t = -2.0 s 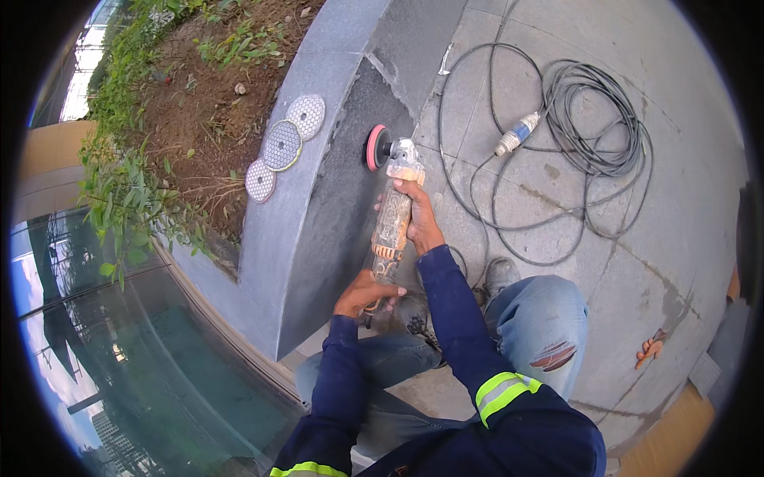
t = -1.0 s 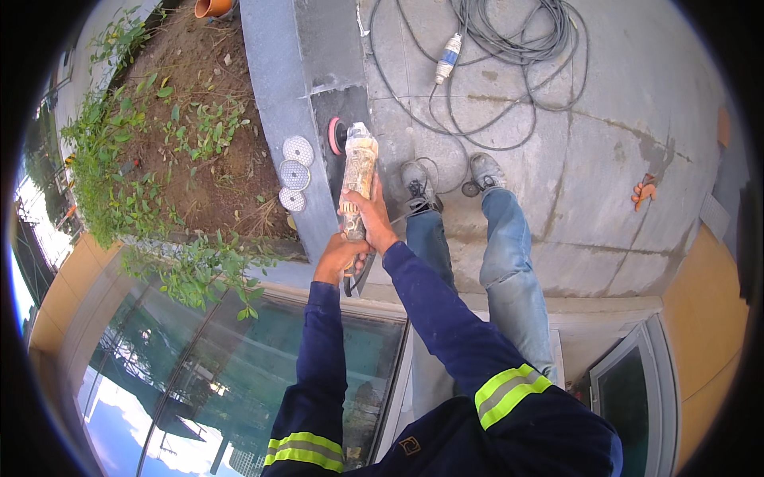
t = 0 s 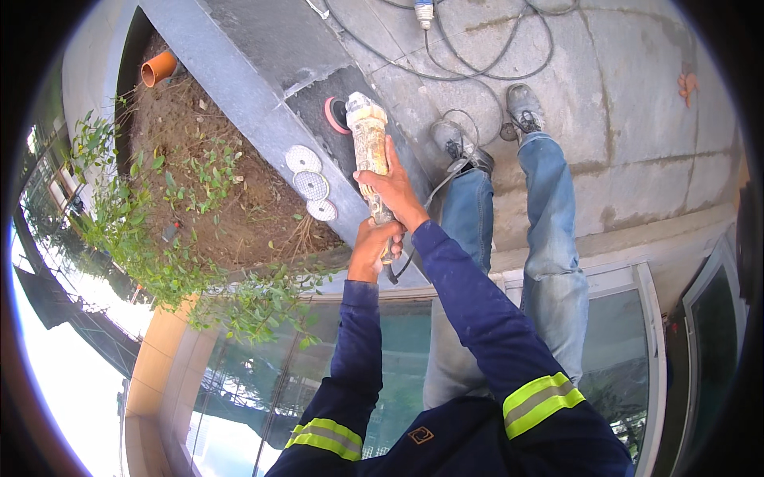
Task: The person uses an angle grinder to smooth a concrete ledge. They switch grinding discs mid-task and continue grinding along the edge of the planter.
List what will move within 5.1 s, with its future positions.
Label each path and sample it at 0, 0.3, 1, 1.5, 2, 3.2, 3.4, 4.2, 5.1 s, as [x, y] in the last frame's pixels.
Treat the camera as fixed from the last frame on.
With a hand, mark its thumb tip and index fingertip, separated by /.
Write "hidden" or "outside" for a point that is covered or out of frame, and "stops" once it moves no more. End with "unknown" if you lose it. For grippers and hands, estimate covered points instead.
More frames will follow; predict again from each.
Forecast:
angle grinder with red pad: [372, 163] [384, 179] [365, 158] [401, 205] [357, 159] [394, 224] [372, 194] [370, 202] [366, 203]
left hand: [399, 229]/[398, 226] [412, 241]/[411, 239] [398, 224]/[396, 222] [425, 260]/[423, 260] [384, 235]/[384, 233] [426, 277]/[424, 277] [406, 258]/[405, 256] [402, 267]/[402, 266] [401, 270]/[400, 268]
right hand: [357, 177]/[390, 140] [370, 192]/[399, 155] [351, 174]/[384, 132] [385, 214]/[413, 179] [343, 185]/[378, 138] [378, 229]/[402, 188] [355, 204]/[387, 160] [354, 214]/[388, 167] [350, 216]/[386, 167]

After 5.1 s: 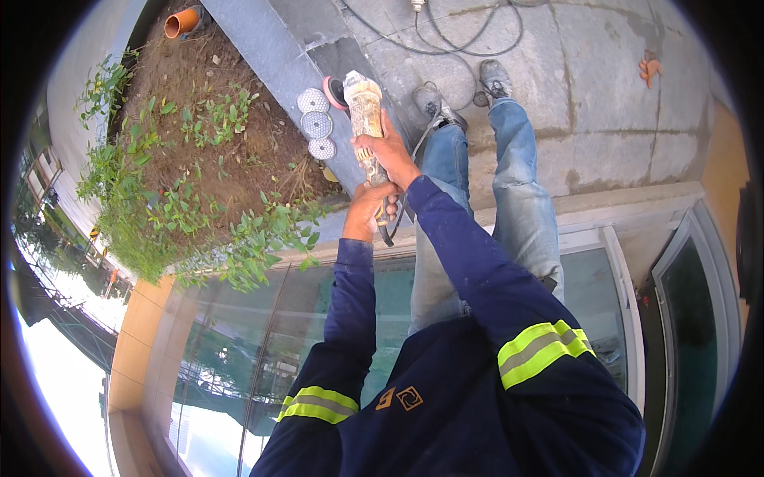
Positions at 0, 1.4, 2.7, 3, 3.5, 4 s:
angle grinder with red pad: [368, 134] [379, 151] [386, 157] [388, 162] [382, 152] [376, 143]
left hand: [396, 188]/[394, 188] [404, 203]/[404, 203] [414, 206]/[411, 208] [417, 210]/[415, 210] [412, 202]/[409, 202] [406, 193]/[405, 194]
right hand: [355, 141]/[382, 111] [366, 158]/[391, 128] [372, 162]/[396, 133] [376, 166]/[398, 136] [369, 156]/[390, 127] [362, 148]/[389, 118]

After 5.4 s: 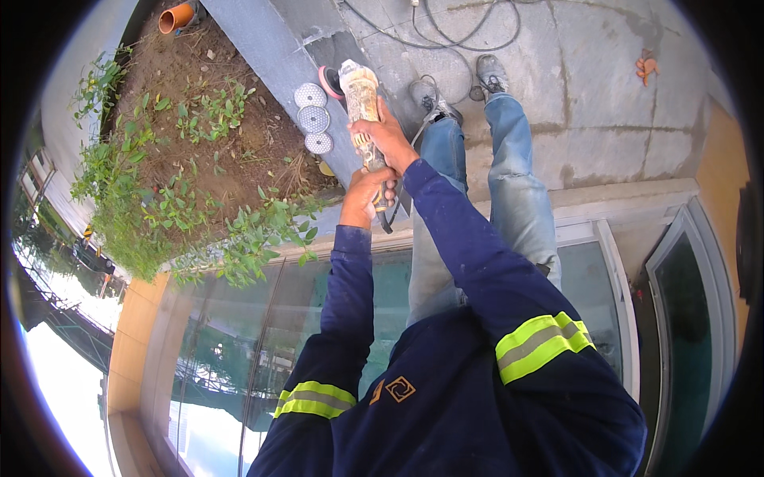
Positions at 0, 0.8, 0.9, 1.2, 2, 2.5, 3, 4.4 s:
angle grinder with red pad: [364, 120] [349, 89] [348, 87] [374, 130] [370, 134] [375, 140] [375, 129] [370, 127]
left hand: [393, 173]/[392, 173] [380, 142]/[378, 142] [380, 137]/[378, 136] [400, 178]/[399, 178] [399, 185]/[396, 184] [400, 190]/[398, 190] [396, 185]/[396, 185] [394, 189]/[391, 187]
right hand: [351, 127]/[376, 99] [334, 98]/[365, 68] [334, 94]/[362, 64] [360, 135]/[383, 106] [359, 140]/[381, 111] [364, 144]/[387, 121] [364, 121]/[368, 112] [356, 125]/[365, 112]

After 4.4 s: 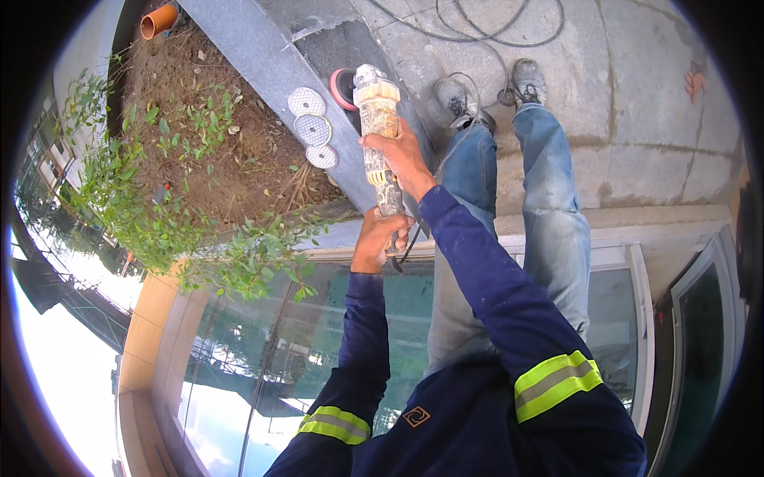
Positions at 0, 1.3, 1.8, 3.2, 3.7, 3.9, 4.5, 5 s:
angle grinder with red pad: [380, 141] [361, 110] [356, 103] [391, 168] [391, 111] [385, 106] [366, 87] [372, 79]
left hand: [406, 218]/[404, 215] [394, 192]/[395, 189] [391, 186]/[394, 181] [427, 242]/[425, 239] [420, 175]/[416, 174] [413, 172]/[405, 171] [410, 155]/[404, 152] [409, 142]/[407, 142]
right hand: [361, 139]/[376, 120] [339, 109]/[353, 95] [336, 104]/[349, 90] [376, 166]/[384, 154] [374, 107]/[379, 102] [368, 102]/[373, 96] [352, 85]/[361, 78] [356, 77]/[363, 73]

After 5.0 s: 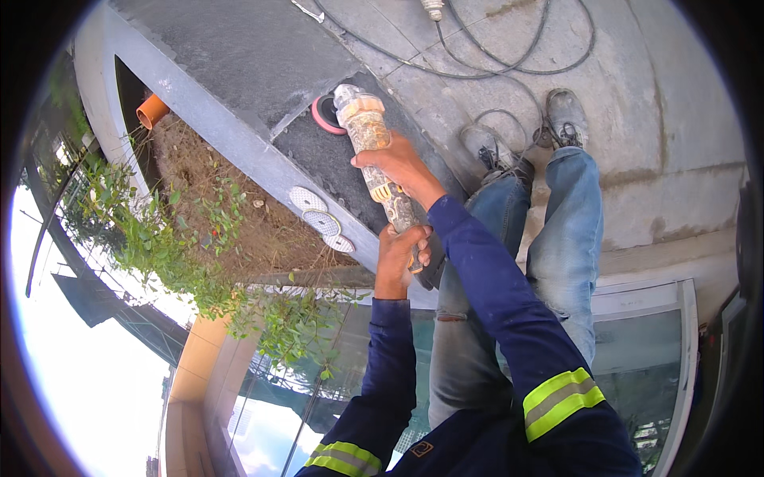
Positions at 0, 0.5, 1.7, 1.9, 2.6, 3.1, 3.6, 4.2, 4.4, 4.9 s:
angle grinder with red pad: [375, 159] [379, 120] [378, 135] [388, 150] [396, 147] [395, 129] [379, 177] [399, 186] [409, 182] [402, 188]
left hand: [423, 230]/[421, 229] [422, 186]/[422, 186] [420, 205]/[419, 202] [429, 218]/[427, 215] [433, 213]/[433, 212] [427, 194]/[428, 195] [435, 251]/[432, 247] [441, 261]/[439, 256] [443, 256]/[444, 251] [438, 261]/[436, 257]
right hand: [355, 161]/[368, 146] [360, 124]/[366, 121] [357, 136]/[368, 123] [368, 151]/[378, 137] [377, 148]/[384, 137] [373, 130]/[382, 121] [367, 184]/[379, 163] [383, 187]/[394, 171] [390, 183]/[400, 170] [384, 190]/[396, 173]

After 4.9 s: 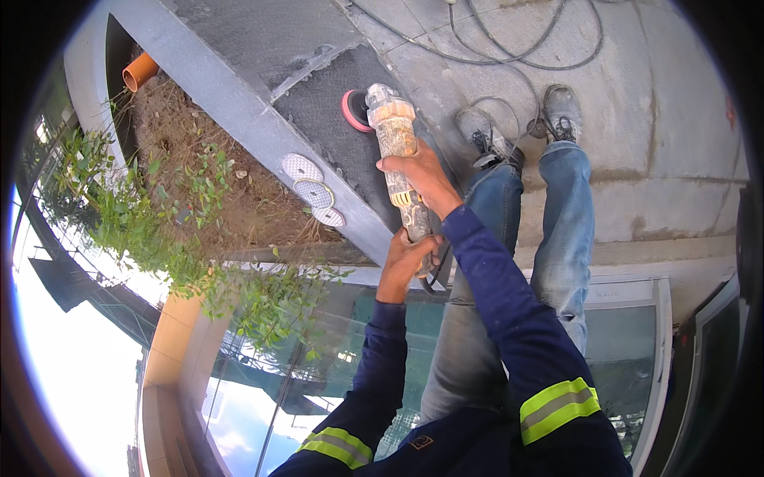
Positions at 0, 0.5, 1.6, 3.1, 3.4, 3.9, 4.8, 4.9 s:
angle grinder with red pad: [400, 162] [418, 180] [372, 149] [368, 175] [356, 171] [371, 158] [368, 132] [367, 130]
left hand: [432, 238]/[429, 235] [221, 64]/[195, 69] [229, 62]/[204, 62] [231, 61]/[207, 61] [233, 61]/[208, 60] [229, 63]/[205, 63] stops
right hand: [382, 163]/[394, 147] [397, 177]/[406, 165] [347, 148]/[367, 132] [341, 178]/[365, 156] [330, 175]/[354, 151] [348, 156]/[367, 142] [345, 132]/[361, 120] [345, 130]/[362, 119]

